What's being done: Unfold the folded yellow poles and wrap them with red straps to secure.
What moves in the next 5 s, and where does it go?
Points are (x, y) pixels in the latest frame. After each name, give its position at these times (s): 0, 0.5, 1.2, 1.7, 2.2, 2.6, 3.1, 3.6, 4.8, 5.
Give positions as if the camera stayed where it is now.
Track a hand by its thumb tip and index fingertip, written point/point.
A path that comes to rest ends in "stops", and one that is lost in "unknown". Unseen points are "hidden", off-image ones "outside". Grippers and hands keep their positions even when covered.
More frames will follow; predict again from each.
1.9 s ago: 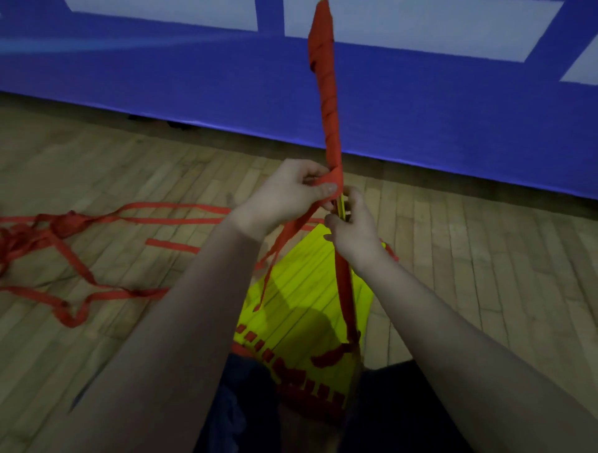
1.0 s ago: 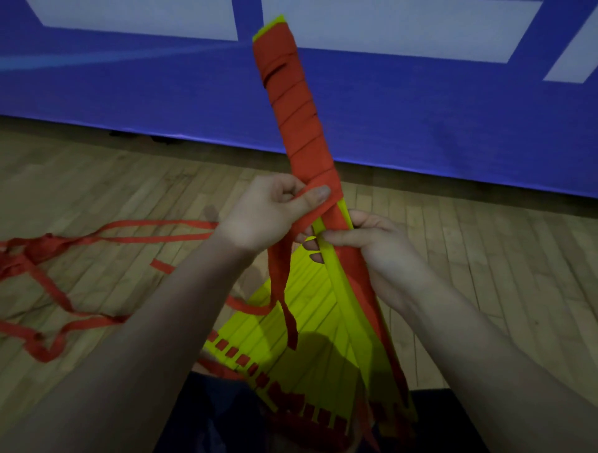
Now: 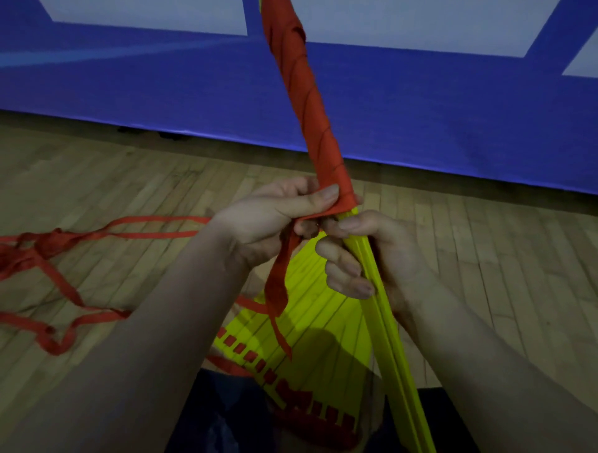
bundle of yellow poles wrapped in red: (348, 210) (307, 194) (364, 183) (341, 199) (299, 187) (318, 164) (334, 163) (321, 177) (318, 168) (310, 168)
red wrapping strap: (318, 207) (295, 206) (323, 190) (308, 190) (279, 185) (300, 187) (298, 178) (310, 188) (301, 192) (298, 192)
left hand: (345, 196)/(353, 200) (319, 189)/(306, 191) (320, 191)/(319, 209) (323, 188)/(334, 194) (287, 173)/(287, 182) (312, 184)/(318, 185) (305, 168)/(311, 176) (326, 172)/(325, 179) (325, 179)/(327, 178) (321, 177)/(319, 186)
right hand: (334, 227)/(325, 245) (287, 249)/(321, 235) (349, 222)/(370, 204) (343, 233)/(308, 221) (307, 237)/(322, 193) (331, 217)/(330, 205) (327, 201)/(317, 209) (325, 226)/(293, 247) (302, 246)/(303, 230) (295, 237)/(285, 225)

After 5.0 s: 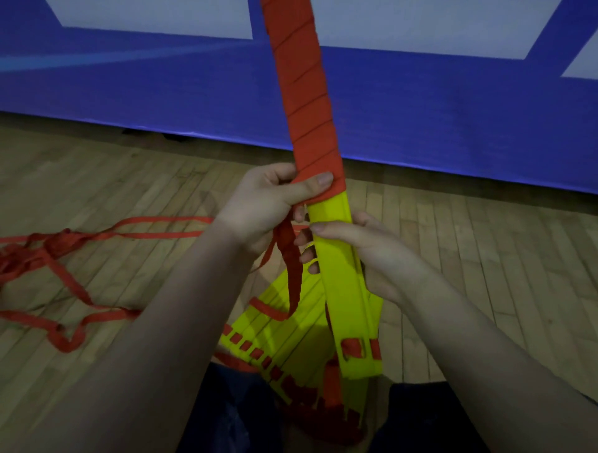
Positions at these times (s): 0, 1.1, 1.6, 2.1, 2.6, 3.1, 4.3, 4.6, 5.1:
bundle of yellow poles wrapped in red: (320, 168) (323, 168) (301, 177) (313, 160) (328, 152) (338, 171) (341, 181) (359, 171) (383, 160)
red wrapping strap: (308, 191) (301, 185) (294, 191) (309, 188) (308, 184) (324, 200) (330, 227) (337, 226) (332, 217)
left hand: (330, 177)/(328, 186) (313, 171)/(303, 181) (300, 173)/(302, 191) (316, 176)/(317, 179) (324, 161)/(324, 181) (330, 179)/(341, 197) (341, 214)/(329, 198) (359, 209)/(336, 181) (346, 232)/(319, 201)
right hand: (306, 234)/(296, 223) (323, 213)/(306, 213) (318, 213)/(331, 199) (342, 223)/(340, 208) (340, 184)/(317, 220) (345, 176)/(345, 246) (336, 199)/(321, 205) (354, 188)/(345, 180) (366, 172)/(360, 175)

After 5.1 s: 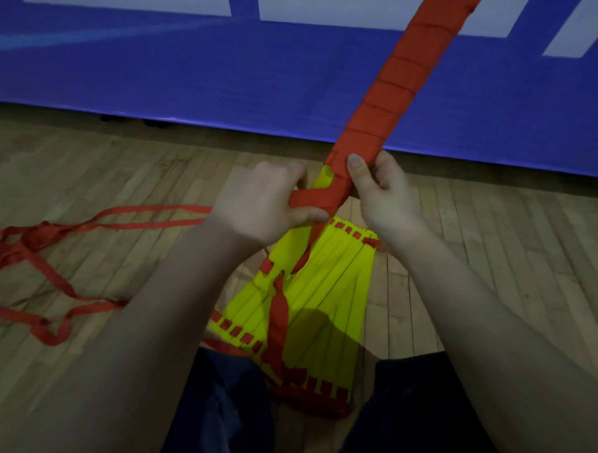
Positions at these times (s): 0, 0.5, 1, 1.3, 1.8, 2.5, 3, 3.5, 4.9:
bundle of yellow poles wrapped in red: (363, 138) (334, 147) (338, 160) (334, 164) (294, 147) (306, 149) (310, 138) (287, 152) (267, 133)
red wrapping strap: (313, 198) (306, 184) (313, 177) (314, 185) (297, 175) (304, 168) (305, 160) (286, 169) (265, 155)
left hand: (328, 212)/(300, 183) (311, 181)/(296, 180) (318, 156)/(326, 143) (335, 129)/(360, 147) (325, 153)/(296, 169) (317, 151)/(303, 152) (312, 159)/(314, 169) (302, 164)/(297, 177) (275, 158)/(270, 158)
right hand: (346, 151)/(340, 155) (323, 175)/(318, 172) (349, 157)/(321, 154) (343, 157)/(309, 167) (322, 155)/(285, 184) (325, 185)/(319, 189) (323, 205)/(292, 196) (297, 225)/(306, 193) (314, 224)/(307, 233)

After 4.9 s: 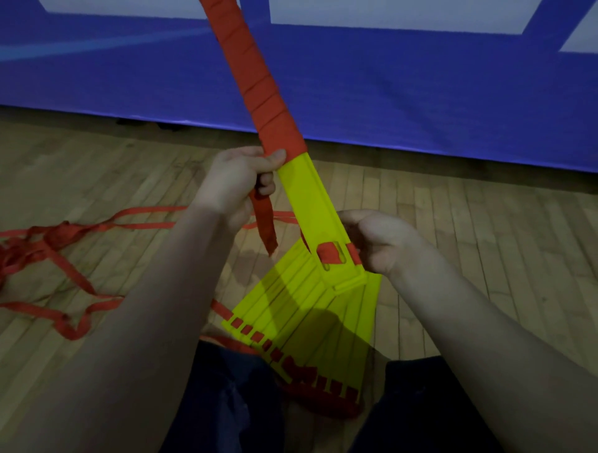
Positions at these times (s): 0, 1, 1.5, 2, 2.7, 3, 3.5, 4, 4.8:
bundle of yellow poles wrapped in red: (278, 135) (339, 145) (343, 148) (311, 140) (317, 143) (312, 132) (304, 137) (269, 133) (296, 112)
red wrapping strap: (276, 157) (329, 178) (332, 169) (309, 160) (314, 165) (304, 164) (307, 161) (277, 147) (296, 133)
left hand: (286, 159)/(281, 160) (332, 173)/(338, 170) (354, 166)/(346, 164) (328, 160)/(311, 146) (314, 164)/(309, 148) (312, 160)/(301, 158) (313, 152)/(334, 142) (304, 135)/(281, 145) (306, 141)/(306, 140)
right hand: (324, 224)/(317, 233) (350, 169)/(347, 177) unknown

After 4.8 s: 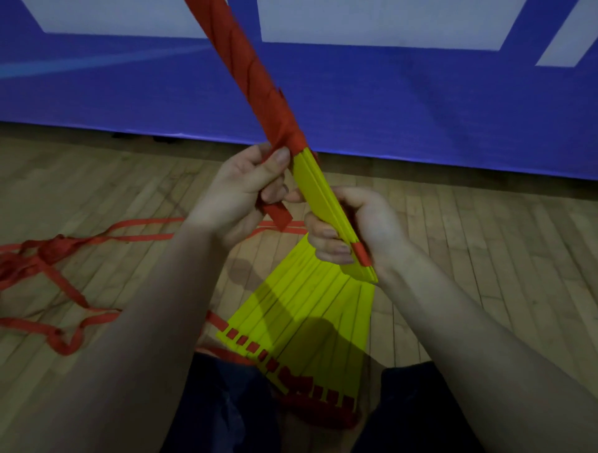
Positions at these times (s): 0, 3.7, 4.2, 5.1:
bundle of yellow poles wrapped in red: (282, 129) (253, 126) (283, 153) (292, 162)
red wrapping strap: (283, 148) (261, 143) (289, 171) (291, 171)
left hand: (293, 155)/(294, 154) (270, 147)/(270, 157) (304, 170)/(294, 182) (291, 176)/(267, 172)
right hand: (317, 195)/(283, 202) (313, 188)/(288, 196) (305, 230)/(315, 181) (287, 222)/(285, 197)

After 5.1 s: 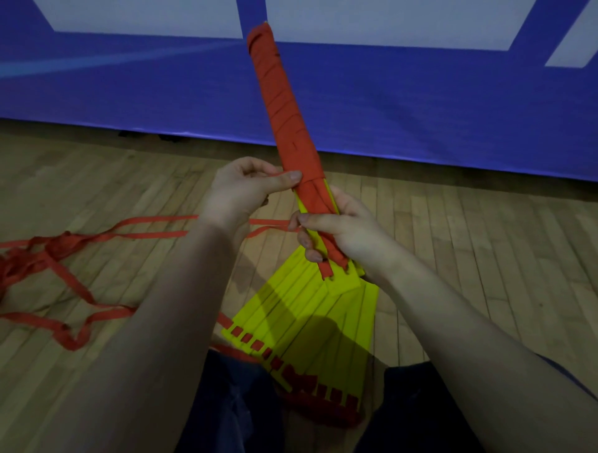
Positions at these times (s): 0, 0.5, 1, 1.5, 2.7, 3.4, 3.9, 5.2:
bundle of yellow poles wrapped in red: (302, 161) (312, 153) (290, 147) (323, 168) (309, 145) (337, 144) (356, 139) (453, 242)
red wrapping strap: (301, 170) (308, 158) (293, 159) (325, 186) (327, 166) (347, 168) (365, 163) (455, 254)
left hand: (300, 175)/(277, 171) (302, 163)/(302, 164) (312, 162)/(299, 168) (327, 196)/(321, 192) (327, 168)/(331, 164) (343, 174)/(348, 166) (364, 170)/(368, 161) (447, 267)/(451, 263)
right hand: (297, 220)/(295, 196) (316, 184)/(303, 185) (322, 191)/(291, 209) (329, 192)/(316, 192) (342, 174)/(354, 157) (352, 184)/(348, 179) (373, 179)/(371, 165) (464, 280)/(470, 270)

